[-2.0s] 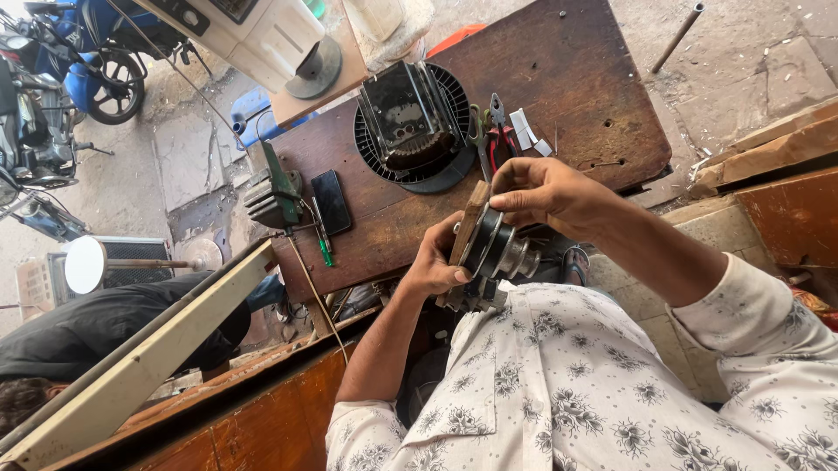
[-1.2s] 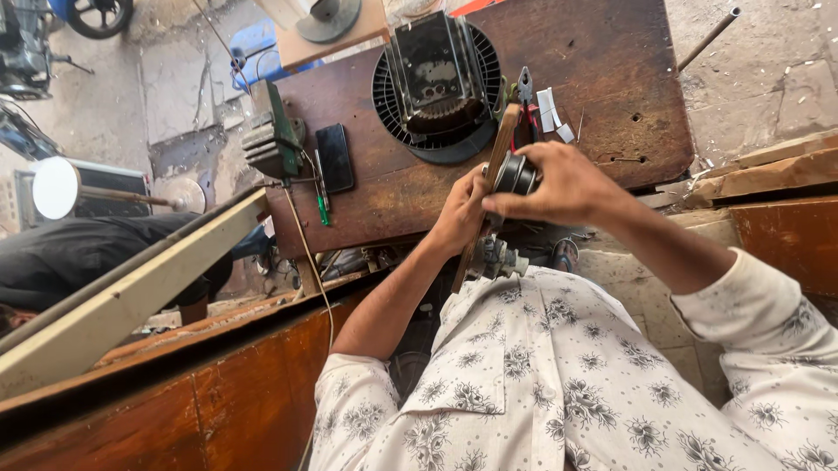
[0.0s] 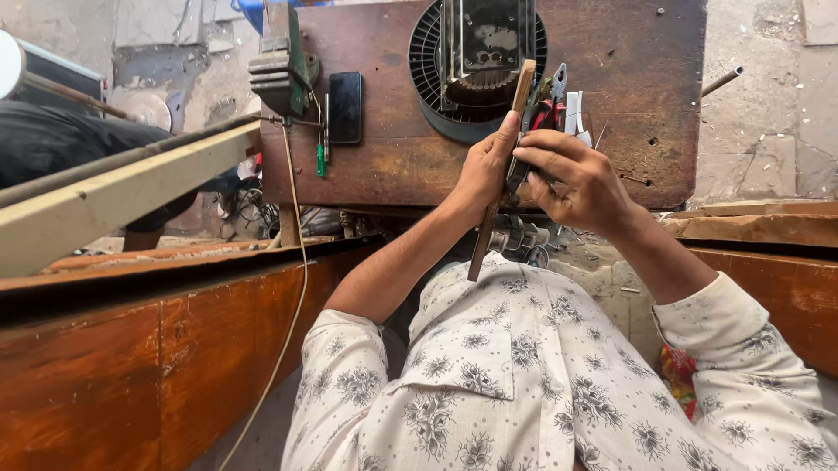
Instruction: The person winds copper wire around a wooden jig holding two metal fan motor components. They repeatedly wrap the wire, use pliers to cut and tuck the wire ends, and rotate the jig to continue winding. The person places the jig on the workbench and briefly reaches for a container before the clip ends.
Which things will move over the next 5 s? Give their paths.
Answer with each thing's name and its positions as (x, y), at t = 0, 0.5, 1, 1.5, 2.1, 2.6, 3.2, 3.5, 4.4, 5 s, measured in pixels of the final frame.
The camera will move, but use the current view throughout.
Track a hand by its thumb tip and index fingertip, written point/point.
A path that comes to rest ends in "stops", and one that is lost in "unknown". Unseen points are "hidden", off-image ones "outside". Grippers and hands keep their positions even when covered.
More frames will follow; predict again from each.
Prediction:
slotted wooden jig with two stepped metal formers: (504, 177) (504, 179) (512, 183) (508, 180) (501, 182) (498, 188) (520, 208) (524, 204) (522, 198) (530, 185)
left hand: (508, 119)/(532, 144) (509, 120)/(529, 162) (518, 116)/(529, 172) (503, 108)/(537, 156) (478, 116)/(528, 149) (482, 126)/(540, 163) (525, 168)/(533, 208) (546, 207)/(545, 190) (538, 181)/(544, 172) (547, 164)/(559, 149)
right hand: (529, 181)/(520, 157) (531, 152)/(531, 122) (536, 157)/(530, 147) (533, 183)/(527, 163) (539, 171)/(546, 169) (549, 167)/(567, 162) (605, 129)/(617, 118) (590, 162)/(574, 159) (546, 217)/(571, 151) (541, 206)/(583, 144)

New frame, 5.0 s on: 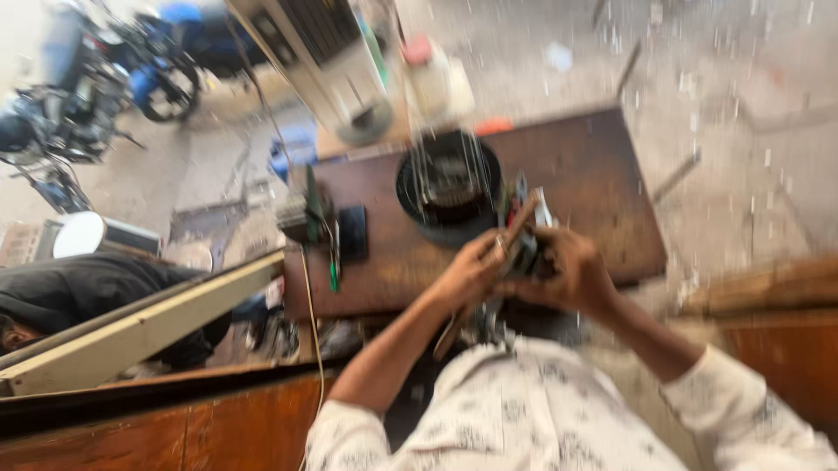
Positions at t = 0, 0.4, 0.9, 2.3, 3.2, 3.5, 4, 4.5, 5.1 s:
slotted wooden jig with two stepped metal formers: (498, 270) (490, 282) (497, 273) (587, 259) (543, 269) (543, 267) (545, 267) (553, 265) (453, 329)
left hand: (506, 250)/(518, 238) (477, 274)/(515, 250) (486, 244)/(515, 250) (599, 209)/(591, 237) (543, 214)/(550, 248) (544, 214)/(546, 247) (543, 209)/(552, 240) (549, 214)/(566, 250) (443, 292)/(466, 314)
right hand: (509, 285)/(532, 231) (516, 306)/(536, 261) (507, 268)/(522, 238) (584, 336)/(598, 306) (551, 334)/(553, 312) (552, 325)/(559, 316) (562, 324)/(565, 299) (623, 297)/(652, 261) (564, 246)/(569, 235)

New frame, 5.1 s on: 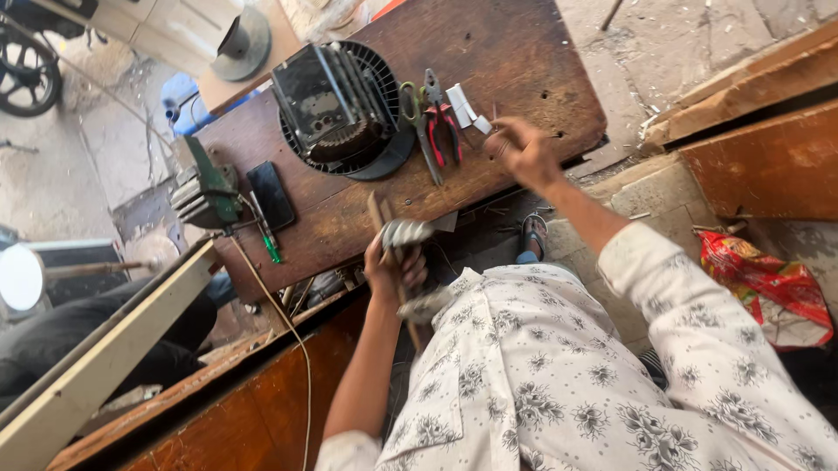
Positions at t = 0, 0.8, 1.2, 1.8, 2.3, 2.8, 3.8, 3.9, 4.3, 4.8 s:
slotted wooden jig with two stepped metal formers: (399, 270) (407, 242) (467, 178) (469, 171) (467, 175) (466, 182) (443, 203) stops
thin copper wire loop: hidden hidden hidden (525, 181) (505, 172) (509, 177) (484, 198) (483, 197) (482, 194) (478, 190)
left hand: (377, 236)/(408, 249) (386, 222)/(413, 227) (451, 145)/(476, 160) (457, 136)/(480, 157) (453, 133)/(472, 167) (447, 138)/(470, 162) (425, 173)/(447, 173) (437, 178)/(449, 178) (433, 176)/(451, 179) (428, 172)/(450, 171)
right hand: (489, 144)/(493, 127) (520, 156)/(510, 151) (542, 212)/(541, 199) (537, 201)/(533, 191) (527, 204)/(522, 194) (520, 223)/(521, 207) (511, 224)/(513, 219) (511, 225)/(513, 220) (507, 237)/(512, 229) (503, 239)/(508, 231)

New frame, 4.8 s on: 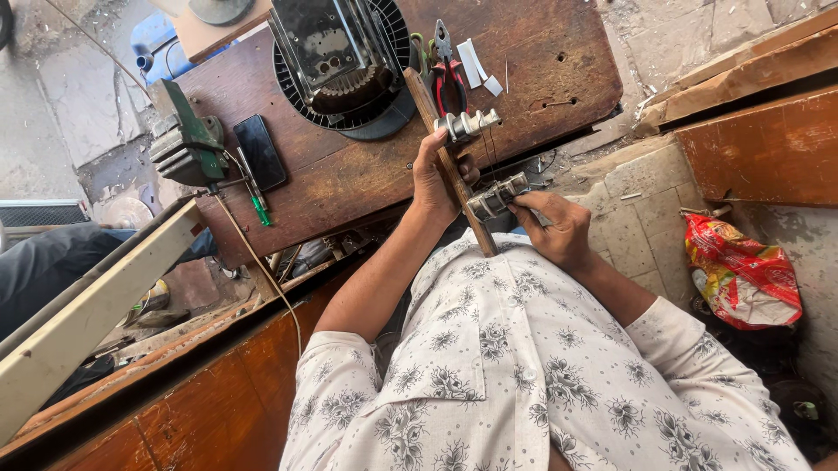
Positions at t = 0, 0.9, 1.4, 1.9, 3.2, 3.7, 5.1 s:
slotted wooden jig with two stepped metal formers: (456, 165) (459, 163) (464, 160) (470, 159) (489, 114) (490, 123) (481, 141)
thin copper wire loop: (491, 154) (511, 149) (509, 155) (511, 154) (533, 108) (534, 115) (532, 136)
left hand: (440, 132)/(461, 133) (442, 131)/(474, 138) (449, 128)/(480, 138) (459, 123)/(487, 135) (468, 67)/(507, 78) (469, 70)/(512, 84) (452, 93)/(503, 100)
right hand: (513, 208)/(520, 199) (561, 139)/(554, 133) (514, 103)/(510, 97) (505, 102)/(507, 96) (554, 169)/(563, 165) (555, 176)/(563, 172) (541, 210)/(546, 204)

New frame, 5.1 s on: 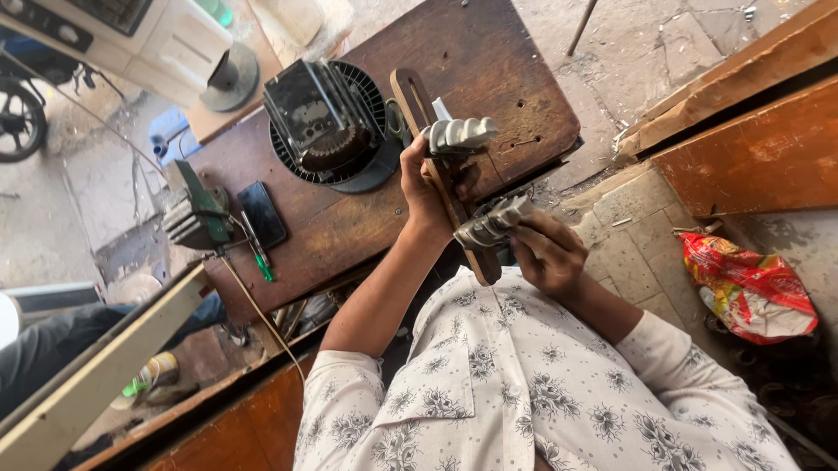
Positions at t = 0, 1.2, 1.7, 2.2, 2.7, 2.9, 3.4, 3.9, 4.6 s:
slotted wooden jig with two stepped metal formers: (450, 179) (428, 198) (438, 191) (442, 189) (445, 188) (446, 194) (435, 192) (451, 189) (444, 195)
thin copper wire loop: (495, 170) (475, 206) hidden hidden hidden hidden (476, 190) (491, 183) (483, 190)
left hand: (419, 141)/(464, 143) (417, 182)/(440, 161) (428, 165)/(458, 162) (432, 160)/(468, 156) (441, 160)/(462, 150) (443, 162)/(466, 164) (424, 160)/(449, 171) (440, 152)/(462, 169) (432, 159)/(456, 176)
right hand: (515, 235)/(517, 228) (513, 223)/(507, 183) (462, 185)/(444, 141) (468, 171)/(451, 133) (469, 170)/(455, 131) (466, 177)/(455, 133) (499, 181)/(505, 143) (498, 255)/(505, 224) (494, 255)/(498, 228)

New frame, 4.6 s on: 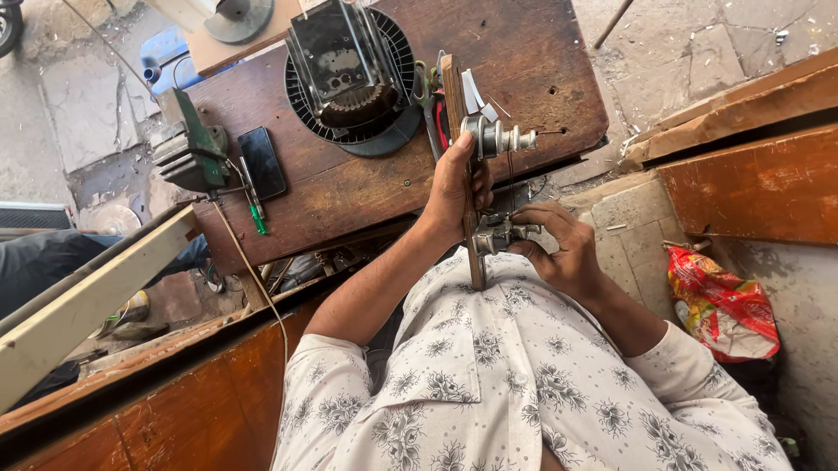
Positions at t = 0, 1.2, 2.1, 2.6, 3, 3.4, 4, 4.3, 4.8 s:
slotted wooden jig with two stepped metal formers: (469, 175) (479, 174) (465, 170) (464, 174) (465, 174) (463, 128) (468, 119) (467, 121) (463, 110)
thin copper wire loop: (511, 177) hidden (503, 159) (499, 161) (501, 163) (509, 125) (526, 124) (524, 126) (505, 117)
left hand: (464, 135)/(483, 157) (492, 135)/(490, 149) (469, 118)/(475, 145) (469, 125)/(471, 147) (465, 125)/(474, 147) (436, 99)/(478, 105) (444, 120)/(482, 113) (441, 120)/(481, 116) (422, 116)/(487, 105)
right hand: (509, 245)/(519, 219) (488, 171)/(490, 116) (493, 243)/(494, 231) (486, 229)/(490, 217) (512, 197)/(514, 183) (499, 226)/(511, 163) (496, 200)/(519, 153) (495, 202)/(516, 156) (473, 180)/(505, 157)

